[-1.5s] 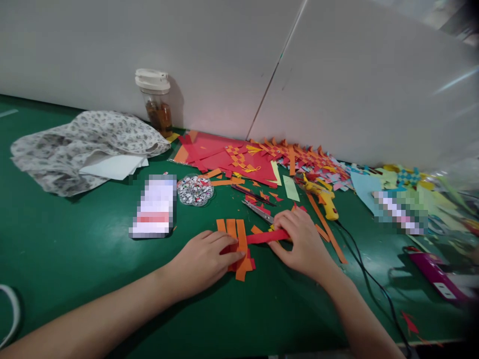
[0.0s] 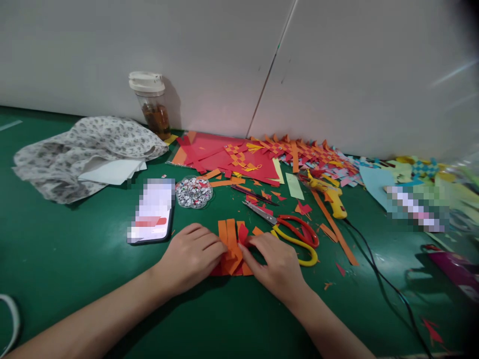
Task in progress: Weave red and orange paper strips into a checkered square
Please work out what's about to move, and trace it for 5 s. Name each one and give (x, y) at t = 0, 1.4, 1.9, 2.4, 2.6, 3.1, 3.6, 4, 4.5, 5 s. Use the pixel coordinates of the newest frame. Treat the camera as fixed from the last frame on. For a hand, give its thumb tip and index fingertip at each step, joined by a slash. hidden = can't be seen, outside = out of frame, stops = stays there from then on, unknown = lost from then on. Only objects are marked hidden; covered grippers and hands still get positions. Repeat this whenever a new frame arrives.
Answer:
red and orange woven paper strips: (233, 253) (230, 254) (230, 254) (234, 266) (239, 274) (240, 278) (242, 280) (238, 278) (235, 215) (231, 216)
left hand: (222, 249)/(225, 252) (223, 273)/(216, 246) (219, 270)/(216, 247) (215, 274)/(216, 244) (214, 274)/(217, 245) (216, 276)/(218, 251) (226, 275)/(221, 255) (221, 252)/(219, 254) (215, 222)/(207, 196) (232, 220)/(234, 213)
right hand: (245, 247)/(245, 246) (249, 246)/(247, 242) (222, 231)/(232, 221) (229, 243)/(228, 227) (235, 247)/(240, 242) (242, 259)/(237, 239) (239, 263)/(234, 238) (239, 263)/(245, 247) (244, 213)/(246, 211) (243, 218)/(245, 209)

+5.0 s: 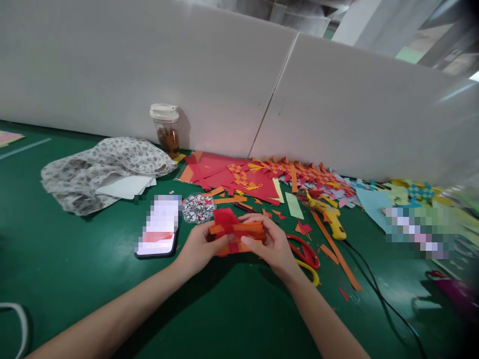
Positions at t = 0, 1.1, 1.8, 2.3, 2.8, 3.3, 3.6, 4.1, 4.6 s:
red and orange woven paper strips: (234, 232) (240, 257) (230, 246) (226, 251) (226, 248) (222, 242) (226, 242) (224, 239) (223, 236)
left hand: (235, 237)/(236, 230) (237, 248)/(241, 242) (234, 242)/(233, 235) (232, 239)/(231, 242) (226, 232)/(226, 234) (218, 221)/(219, 222) (218, 222)/(218, 223) (216, 220)/(215, 219) (231, 238)/(221, 225)
right hand: (246, 235)/(247, 227) (246, 237)/(247, 233) (240, 243)/(242, 232) (241, 247)/(239, 233) (244, 248)/(243, 222) (238, 257)/(242, 217) (249, 231)/(256, 211) (244, 241)/(249, 215) (243, 238)/(251, 217)

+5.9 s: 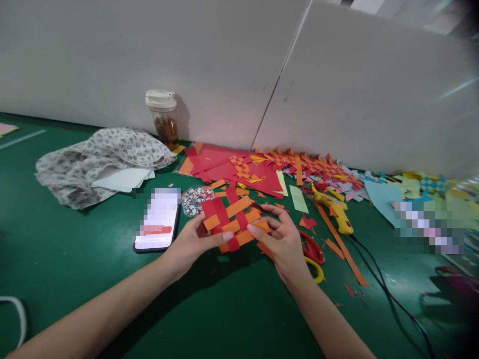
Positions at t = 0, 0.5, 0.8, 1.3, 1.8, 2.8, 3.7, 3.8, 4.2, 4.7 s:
red and orange woven paper strips: (233, 221) (232, 227) (233, 229) (232, 243) (231, 248) (229, 232) (231, 222) (234, 218) (232, 224) (235, 222)
left hand: (232, 233)/(229, 214) (233, 232)/(233, 217) (235, 234)/(233, 218) (238, 241)/(236, 230) (229, 226)/(227, 229) (226, 222)/(220, 222) (230, 228)/(224, 209) (235, 238)/(225, 209) (231, 238)/(228, 221) (226, 234)/(230, 226)
right hand: (252, 225)/(263, 208) (243, 233)/(254, 210) (240, 237)/(253, 210) (248, 229)/(257, 206) (247, 232)/(255, 208) (253, 226)/(261, 206) (245, 230)/(257, 210) (246, 229)/(259, 209) (241, 236)/(248, 219) (243, 236)/(249, 229)

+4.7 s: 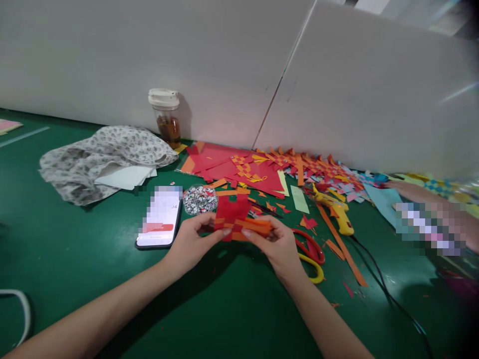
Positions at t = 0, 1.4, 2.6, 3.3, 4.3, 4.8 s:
red and orange woven paper strips: (237, 220) (243, 259) (243, 257) (245, 262) (238, 238) (238, 233)
left hand: (227, 232)/(231, 224) (239, 243)/(234, 250) (240, 249)/(232, 243) (240, 245)/(238, 259) (232, 229)/(225, 230) (234, 231)/(227, 224)
right hand: (244, 235)/(250, 228) (249, 230)/(255, 215) (244, 241)/(249, 212) (247, 231)/(254, 214) (254, 229)/(256, 229) (250, 225)/(257, 209)

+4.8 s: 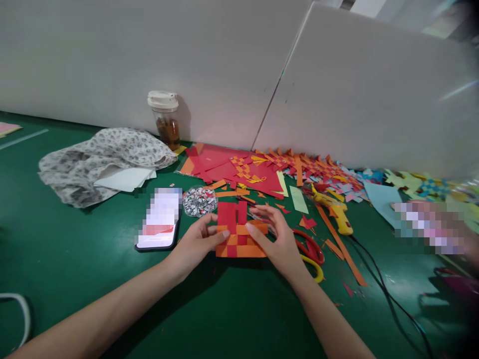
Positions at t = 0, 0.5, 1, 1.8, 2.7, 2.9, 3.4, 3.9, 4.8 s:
red and orange woven paper strips: (238, 234) (232, 252) (230, 246) (227, 238) (225, 225) (225, 224) (224, 219) (231, 217) (232, 224)
left hand: (234, 232)/(227, 225) (237, 241)/(233, 233) (233, 233)/(227, 229) (232, 231)/(228, 231) (231, 230)/(230, 219) (232, 231)/(230, 220) (234, 239)/(230, 220) (236, 242)/(230, 219) (233, 229)/(232, 220)
right hand: (250, 226)/(256, 210) (238, 246)/(241, 223) (239, 238)/(241, 239) (245, 236)/(251, 218) (244, 234)/(250, 219) (244, 234)/(246, 226) (244, 236)/(250, 232) (243, 235)/(243, 224) (242, 237)/(242, 231)

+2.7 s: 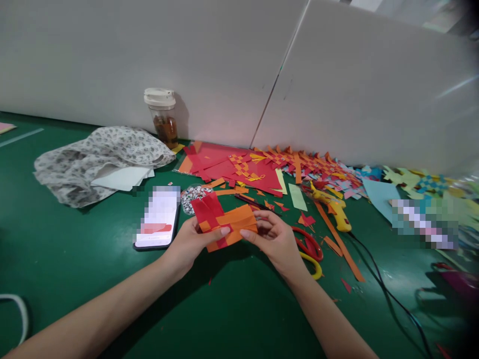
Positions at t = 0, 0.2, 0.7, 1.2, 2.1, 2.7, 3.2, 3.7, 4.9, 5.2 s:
red and orange woven paper strips: (224, 223) (223, 223) (223, 218) (230, 215) (231, 223) (225, 225) (223, 228) (223, 229) (226, 238) (231, 242)
left hand: (230, 228)/(228, 217) (231, 229)/(229, 218) (233, 237)/(228, 218) (234, 240)/(229, 217) (231, 227)/(231, 218) (233, 232)/(231, 218) (233, 231)/(231, 214) (234, 235)/(231, 218) (232, 235)/(230, 228) (236, 238)/(233, 236)
right hand: (243, 232)/(249, 217) (242, 232)/(245, 223) (242, 234)/(249, 230) (242, 232)/(242, 222) (240, 235)/(240, 229) (239, 236)/(241, 236) (241, 234)/(242, 233) (245, 229)/(250, 216) (249, 230)/(254, 212) (243, 234)/(249, 213)

